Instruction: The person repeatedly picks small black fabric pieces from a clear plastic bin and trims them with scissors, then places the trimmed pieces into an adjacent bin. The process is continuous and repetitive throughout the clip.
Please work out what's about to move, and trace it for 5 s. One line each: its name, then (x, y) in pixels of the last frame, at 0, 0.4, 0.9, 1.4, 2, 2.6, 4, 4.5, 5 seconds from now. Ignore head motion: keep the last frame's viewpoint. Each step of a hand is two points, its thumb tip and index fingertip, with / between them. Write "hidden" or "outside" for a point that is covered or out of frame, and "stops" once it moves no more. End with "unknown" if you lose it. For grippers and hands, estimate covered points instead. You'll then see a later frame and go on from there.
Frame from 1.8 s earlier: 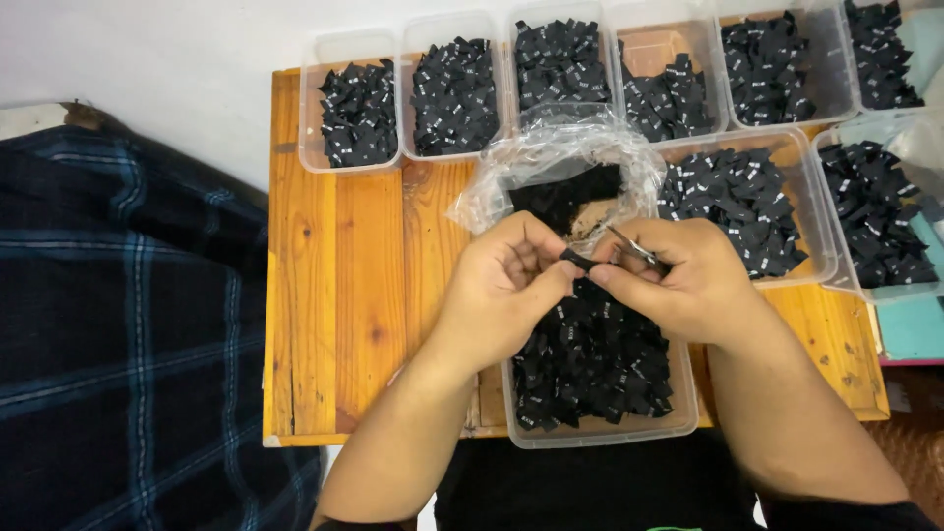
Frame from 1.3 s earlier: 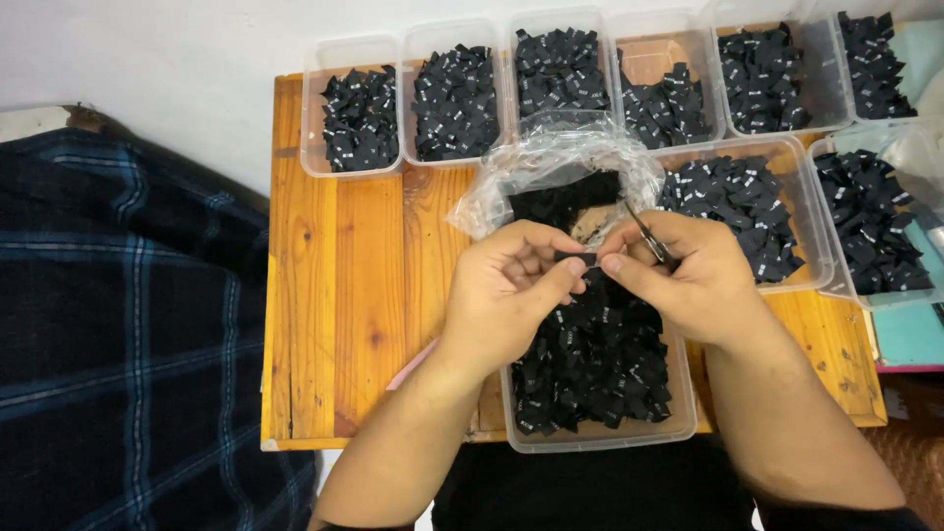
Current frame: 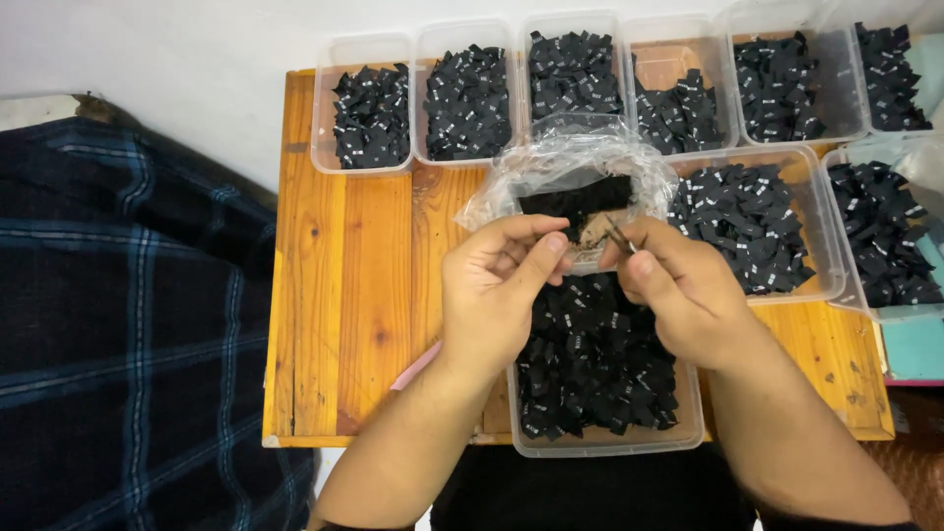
small black thread snips: (621, 240) (598, 254) (599, 263) (596, 262) (594, 263) (594, 263) (634, 240) (656, 248) (656, 246)
small black fabric label: (571, 236) (577, 245) (584, 256) (583, 256) (580, 256) (581, 254) (577, 239) (584, 257) (584, 245)
left hand: (557, 238)/(558, 220) (569, 248)/(576, 240) (575, 256)/(580, 247) (576, 254)/(581, 248) (574, 255)/(579, 251) (574, 256)/(579, 254) (568, 237)/(574, 222) (590, 263)/(578, 219) (573, 244)/(576, 222)
right hand: (640, 253)/(603, 268) (606, 270)/(596, 276) (606, 274)/(593, 280) (607, 269)/(597, 287) (607, 271)/(599, 288) (605, 274)/(602, 290) (632, 244)/(615, 207) (614, 259)/(610, 247) (618, 254)/(610, 249)

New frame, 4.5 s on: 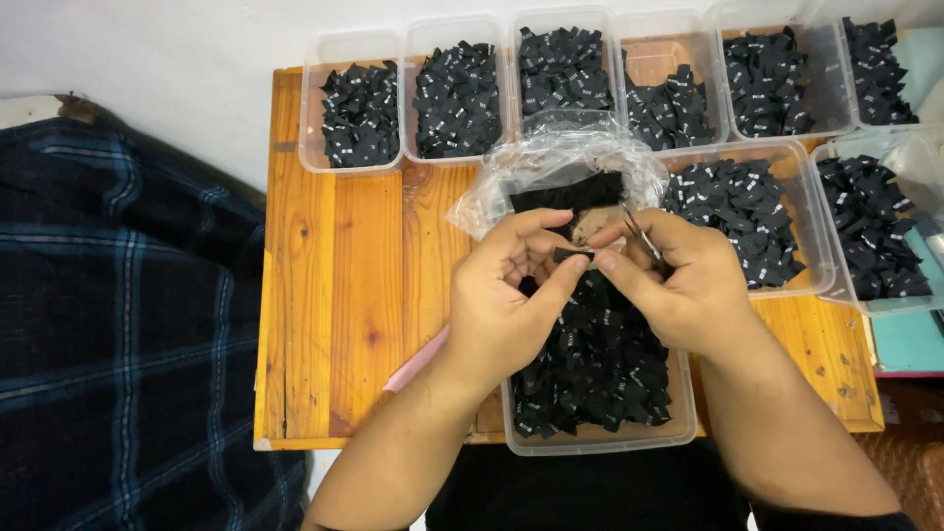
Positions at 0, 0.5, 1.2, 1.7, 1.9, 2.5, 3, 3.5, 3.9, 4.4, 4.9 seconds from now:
small black thread snips: (646, 243) (645, 241) (642, 242) (644, 236) (622, 232) (582, 252) stops
small black fabric label: (574, 254) (574, 241) (587, 256) (584, 249) (569, 241) (550, 235) (551, 238) (551, 240) (551, 242) (553, 242) (561, 246)
left hand: (580, 260)/(567, 215) (563, 240)/(565, 219) (587, 255)/(587, 236) (575, 252)/(573, 239) (558, 245)/(556, 236) (546, 243)/(519, 227) (544, 246)/(515, 222) (547, 246)/(515, 225) (548, 247)/(516, 226) (548, 248)/(516, 225) (558, 253)/(521, 224)
right hand: (604, 256)/(600, 243) (608, 250)/(600, 245) (601, 259)/(600, 252) (608, 246)/(600, 245) (634, 237)/(593, 251) (595, 263)/(588, 289) (593, 265)/(584, 288) (592, 268)/(583, 290) (590, 270)/(584, 290) (589, 269)/(585, 292) (599, 268)/(592, 288)

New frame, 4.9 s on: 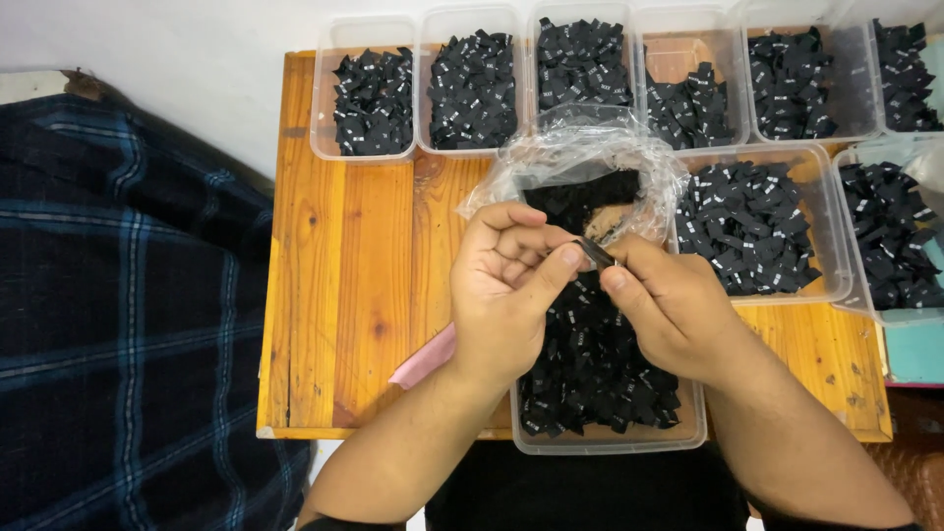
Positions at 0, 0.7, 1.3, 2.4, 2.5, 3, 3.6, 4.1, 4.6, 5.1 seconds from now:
small black thread snips: (597, 254) (598, 255) (603, 251) (653, 235) (664, 246) (658, 260) (679, 242) stops
small black fabric label: (578, 243) (580, 244) (583, 245) (582, 259) (597, 266) (588, 262) (617, 245) (595, 251) (610, 257) (616, 261)
left hand: (575, 250)/(537, 219) (574, 251)/(536, 220) (577, 254)/(539, 220) (597, 261)/(576, 234) (615, 268)/(591, 234) (605, 266)/(582, 218) (615, 270)/(600, 238) (596, 259)/(588, 245) (602, 259)/(605, 246) (613, 267)/(615, 244)
right hand: (614, 267)/(605, 287) (615, 269)/(604, 286) (619, 260)/(609, 283) (635, 249)/(616, 248) (626, 254)/(620, 241) (614, 269)/(614, 267) (637, 247)/(625, 248) (623, 255)/(617, 249) (629, 256)/(626, 248) (629, 255)/(626, 250)

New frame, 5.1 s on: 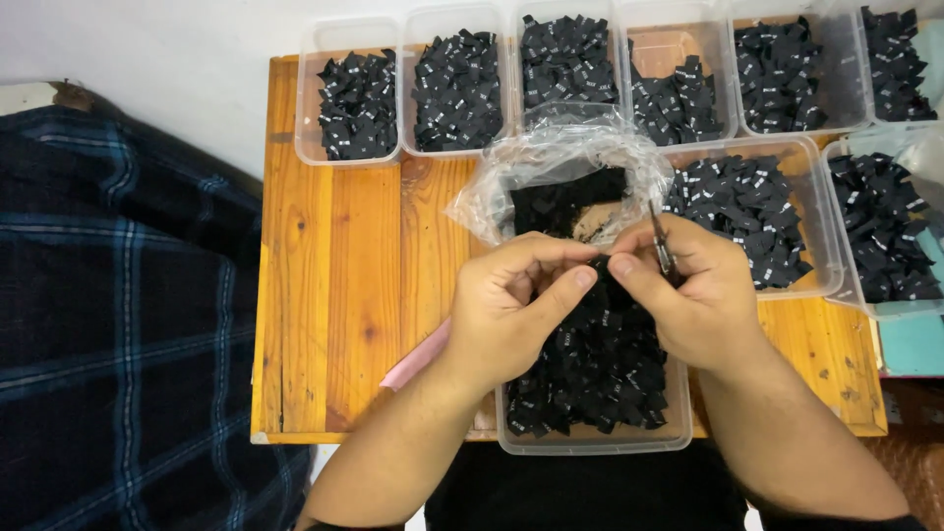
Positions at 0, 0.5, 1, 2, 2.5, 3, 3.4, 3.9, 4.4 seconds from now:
small black thread snips: (662, 248) (751, 196) (740, 199) (672, 261) (682, 259) (695, 236) (684, 238) (654, 279) (638, 278)
small black fabric label: (600, 263) (718, 190) hidden hidden hidden hidden hidden hidden hidden
small black fabric label: hidden hidden hidden (598, 274) (610, 278) (616, 257) (604, 261) (591, 273) (578, 277)
left hand: (595, 270)/(597, 246) (550, 244)/(559, 244) (579, 291)/(592, 287) (585, 277)/(589, 277) (596, 299)/(600, 309) (603, 290)/(603, 267) (605, 283)/(602, 257) (580, 283)/(578, 225) (568, 272)/(554, 195)
right hand: (614, 255)/(611, 251) (712, 203)/(709, 226) (716, 200)/(695, 184) (624, 275)/(615, 264) (626, 278)/(619, 266) (631, 245)/(629, 241) (625, 244)/(620, 245) (600, 274)/(588, 239) (586, 277)/(584, 268)

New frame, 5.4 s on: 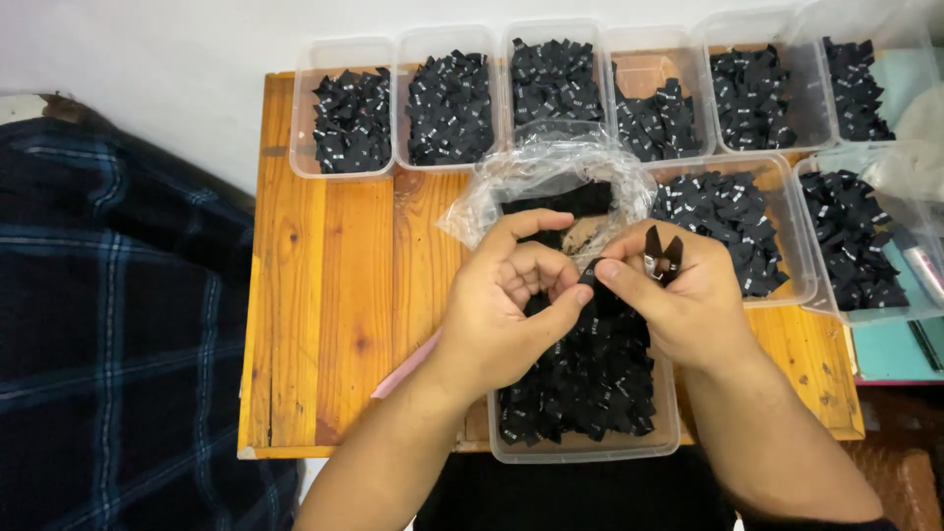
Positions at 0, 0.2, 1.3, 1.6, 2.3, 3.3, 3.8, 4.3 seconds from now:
small black thread snips: (662, 257) (664, 262) (678, 250) (651, 231) (606, 258) (605, 270) stops
small black fabric label: (588, 274) (588, 275) (596, 246) (581, 223) (563, 235) (570, 250) stops
left hand: (589, 290)/(568, 218) (586, 290)/(570, 222) (596, 255)/(596, 233) (576, 232)/(578, 219) (565, 242)/(566, 226) (571, 254)/(571, 246) stops
right hand: (597, 260)/(601, 259) (596, 265)/(600, 261) (610, 239)/(613, 229) (682, 229)/(615, 231) (605, 263)/(598, 235) (604, 276)/(603, 250) (604, 277)/(599, 254) (597, 275)/(596, 257)

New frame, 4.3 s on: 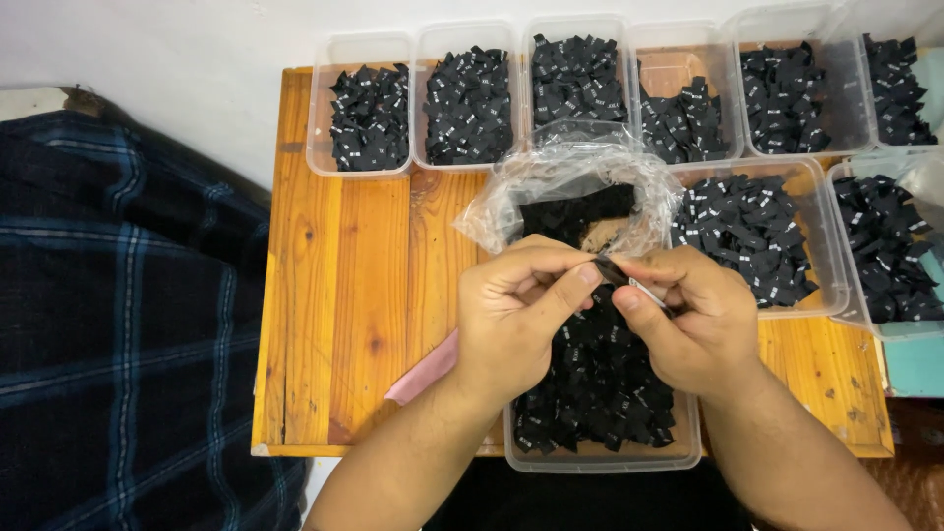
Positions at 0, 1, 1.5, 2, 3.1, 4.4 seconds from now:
small black thread snips: (628, 282) (618, 262) (653, 246) (656, 251) (790, 199) (693, 297)
small black fabric label: (599, 260) (592, 256) (598, 248) (616, 262) (745, 183) hidden
left hand: (594, 266)/(597, 261) (589, 262)/(593, 257) (588, 256)/(600, 233) (608, 268)/(621, 245) (604, 289)/(633, 283) (586, 295)/(606, 304)
right hand: (621, 282)/(620, 263) (631, 275)/(622, 258) (644, 258)/(642, 224) (630, 259)/(630, 259) (753, 187)/(750, 195) (678, 311)/(661, 299)

